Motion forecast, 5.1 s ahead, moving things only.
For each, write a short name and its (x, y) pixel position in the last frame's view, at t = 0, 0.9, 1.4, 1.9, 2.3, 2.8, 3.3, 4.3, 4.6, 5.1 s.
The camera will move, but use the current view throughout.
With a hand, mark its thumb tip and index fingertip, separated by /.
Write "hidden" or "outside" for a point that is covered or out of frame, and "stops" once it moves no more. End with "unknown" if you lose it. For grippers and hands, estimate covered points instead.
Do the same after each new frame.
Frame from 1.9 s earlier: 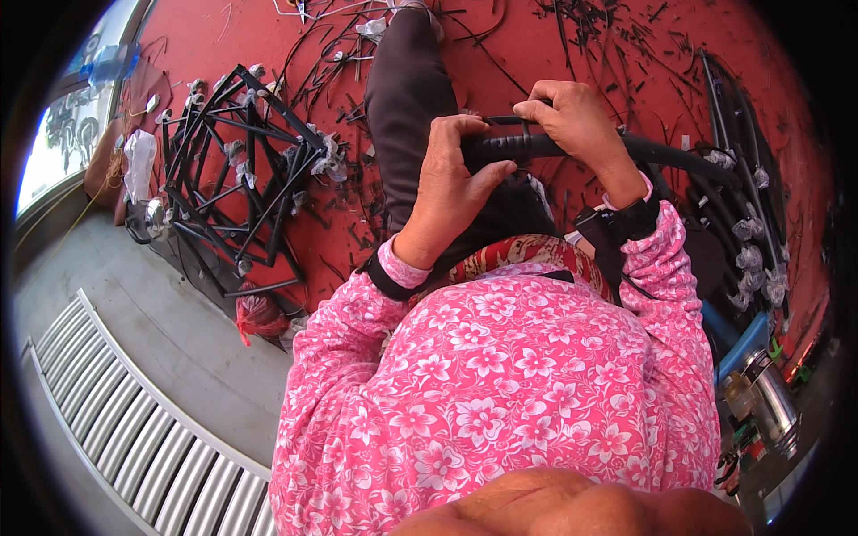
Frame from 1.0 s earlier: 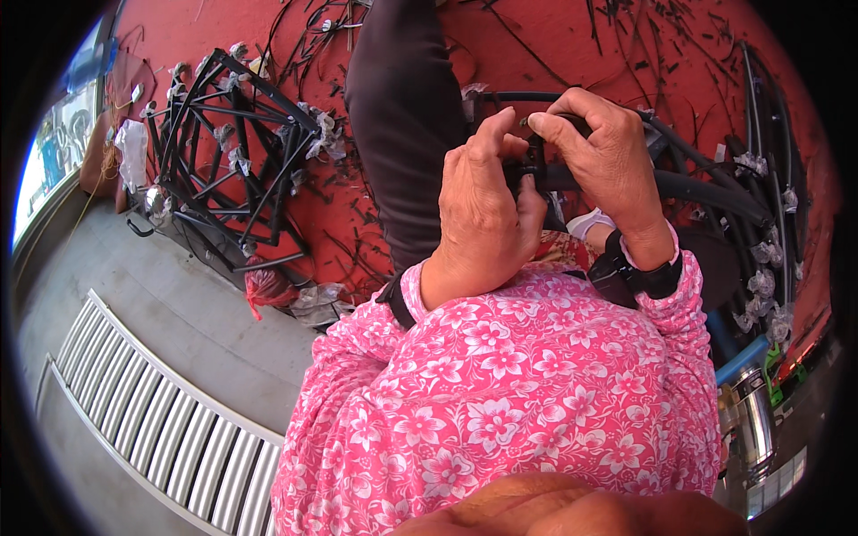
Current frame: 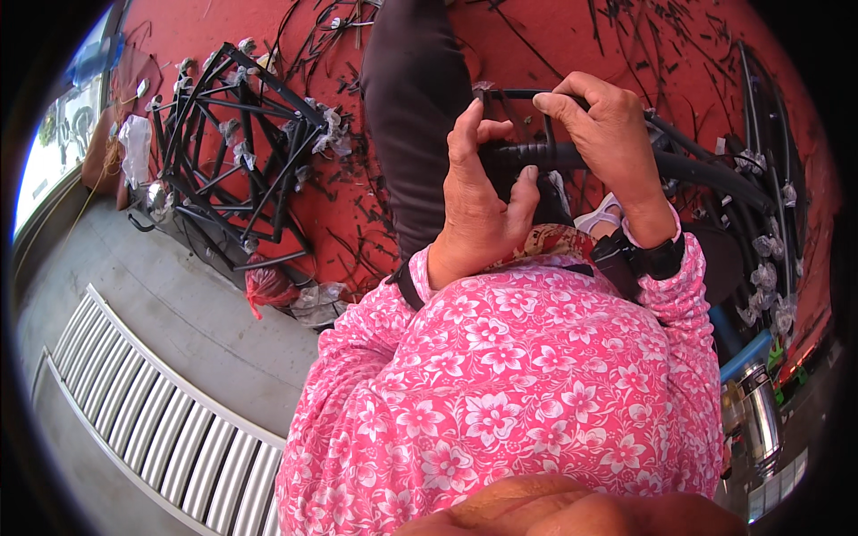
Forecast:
long black plastic rattan strip: (548, 131) (546, 136) (549, 141) (549, 137) (544, 129) (547, 111) (555, 107) (546, 113) (542, 113) (535, 127)
left hand: (529, 176)/(476, 102) (505, 102)/(521, 83) (518, 102)/(544, 99) (508, 99)/(532, 86) (522, 158)/(513, 107) (510, 136)/(506, 91) (530, 146)/(522, 104) (512, 158)/(467, 102) (513, 151)/(489, 95) (497, 162)/(456, 121)
right hand: (542, 96)/(555, 104) (540, 103)/(559, 109) (543, 106)/(563, 109) (543, 102)/(561, 107) (542, 93)/(560, 101) (546, 79)/(562, 87) (552, 74)/(566, 83) (541, 82)/(560, 87) (537, 80)/(555, 86) (532, 95)/(552, 102)

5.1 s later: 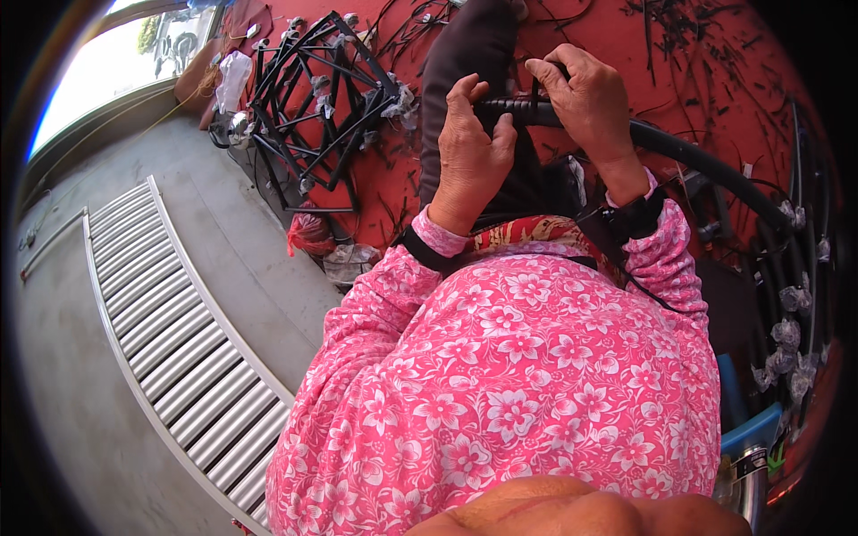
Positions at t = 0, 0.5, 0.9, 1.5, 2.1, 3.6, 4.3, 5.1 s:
black curved metal tube frame: (646, 135) (647, 125) (652, 121) (645, 114) (653, 118) (673, 113) (672, 114) (667, 126)
long black plastic rattan strip: (535, 90) (536, 81) (542, 75) (572, 125) (572, 105) (611, 73) (595, 83) (593, 89)
left hand: (504, 118)/(471, 76) (511, 109)/(497, 59) (482, 80)/(474, 49) (544, 108)/(522, 49) (552, 111)/(537, 50) (524, 67)/(539, 48) (531, 86)/(543, 62) (534, 61)/(562, 59)
right hand: (530, 61)/(552, 73) (534, 51)/(551, 58) (541, 48)/(558, 43) (582, 132)/(591, 126) (584, 123)/(576, 119) (582, 92)/(590, 89) (574, 109)/(585, 100) (564, 120)/(578, 109)

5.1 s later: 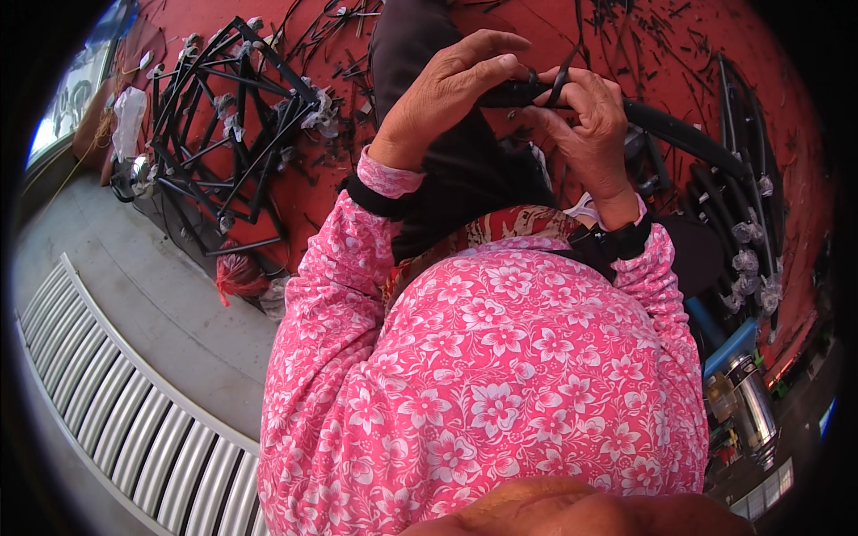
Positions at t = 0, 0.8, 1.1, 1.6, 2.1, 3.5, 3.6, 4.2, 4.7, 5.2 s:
black curved metal tube frame: (638, 115) (636, 115) (638, 116) (633, 114) (629, 114) (638, 117) (638, 117) (659, 139) (662, 135) (656, 128)
long black plastic rattan strip: (559, 80) (555, 81) (555, 84) (548, 79) (539, 81) (563, 58) (562, 51) (523, 29) (520, 62) (512, 52)
left hand: (507, 55)/(528, 51) (522, 31)/(544, 53) (517, 57)/(524, 51) (503, 96)/(503, 50) (494, 102)/(491, 46) (495, 100)/(490, 40) (497, 101)/(492, 39) (522, 106)/(482, 33) (521, 111)/(479, 35) (524, 117)/(502, 34)
right hand: (529, 112)/(545, 101) (524, 112)/(544, 97) (523, 111)/(544, 96) (522, 109)/(538, 91) (518, 108)/(530, 90) (552, 87)/(530, 83) (559, 75)/(529, 72) (533, 35)/(516, 39) (510, 4)/(501, 4) (494, 21)/(485, 29)

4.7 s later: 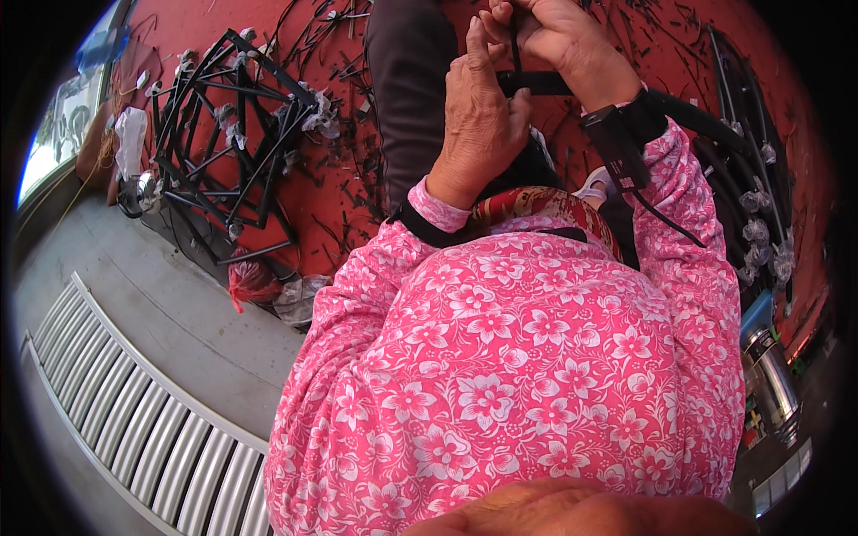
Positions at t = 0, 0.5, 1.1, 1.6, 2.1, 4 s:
black curved metal tube frame: (660, 103) (653, 97) (632, 102) (638, 161) (636, 161) (639, 79)
long black plastic rattan strip: (515, 47) (506, 39) (552, 142) (528, 131) (525, 128) (632, 52)
left hand: (520, 92)/(471, 20) (523, 99)/(494, 18) (531, 116)/(519, 35) (539, 185)/(527, 82) (541, 194)/(487, 73) (546, 76)/(549, 37)
right hand: outside (485, 11)/(477, 19) (548, 128)/(535, 106) (548, 163)/(540, 146) (547, 171)/(540, 156) (679, 76)/(670, 58)

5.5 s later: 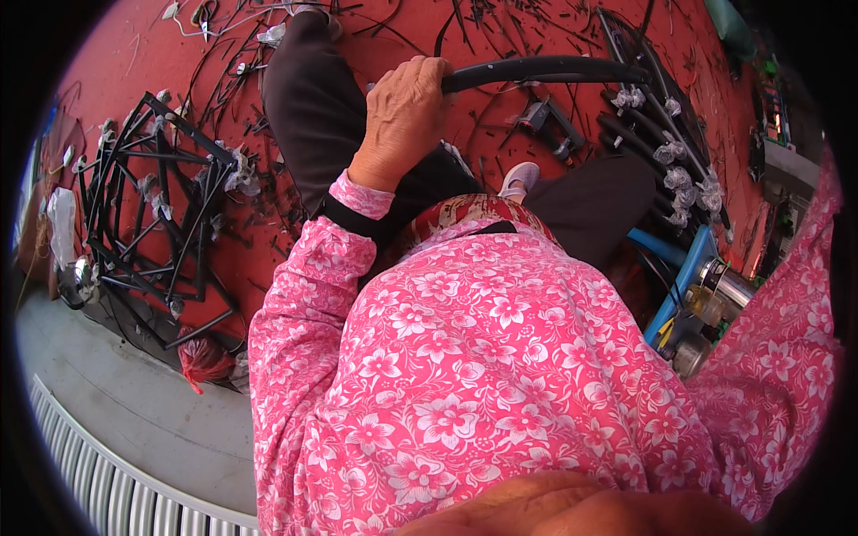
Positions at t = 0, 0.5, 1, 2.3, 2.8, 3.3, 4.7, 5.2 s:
black curved metal tube frame: (547, 67) (550, 68) (509, 40) outside outside outside outside outside
long black plastic rattan strip: hidden (641, 50) (542, 102) hidden hidden (694, 84) hidden hidden
left hand: (450, 96)/(446, 74) (448, 104)/(446, 73) (371, 90)/(356, 62) (339, 38)/(312, 31) (326, 21)/(299, 16) (333, 32)/(306, 26) (346, 43)/(321, 35) (352, 35)/(327, 27)

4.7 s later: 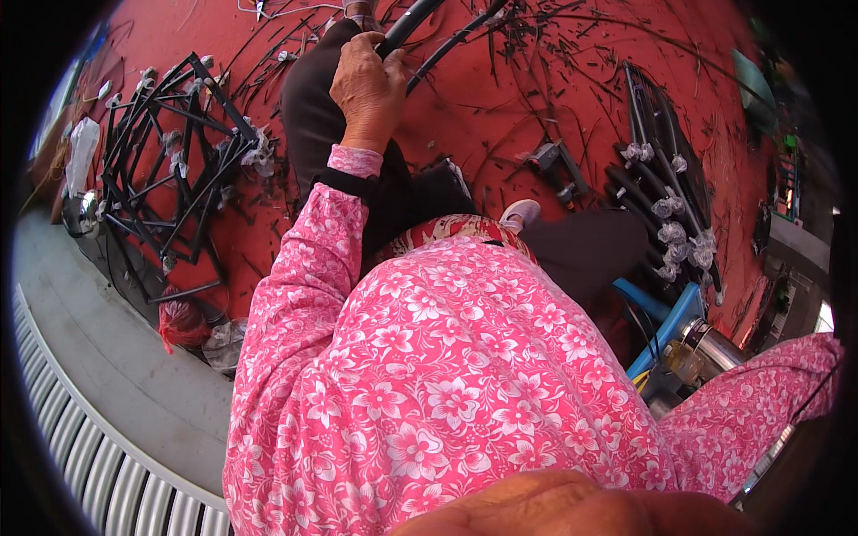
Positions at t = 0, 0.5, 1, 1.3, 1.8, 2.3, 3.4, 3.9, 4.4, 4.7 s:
black curved metal tube frame: (425, 7) outside outside (467, 4) outside (504, 8) outside outside (549, 52) (511, 63)
long black plastic rattan strip: hidden (730, 29) (558, 46) (504, 70) (688, 190) (744, 73) (578, 257) hidden hidden hidden
left hand: (400, 51)/(379, 38) (407, 45)/(387, 32) (414, 92)/(389, 73) (402, 102)/(376, 81) (417, 84)/(394, 64) (432, 92)/(392, 43) (417, 10)/outside (416, 16)/outside (472, 78)/(446, 17) (479, 85)/(438, 21)

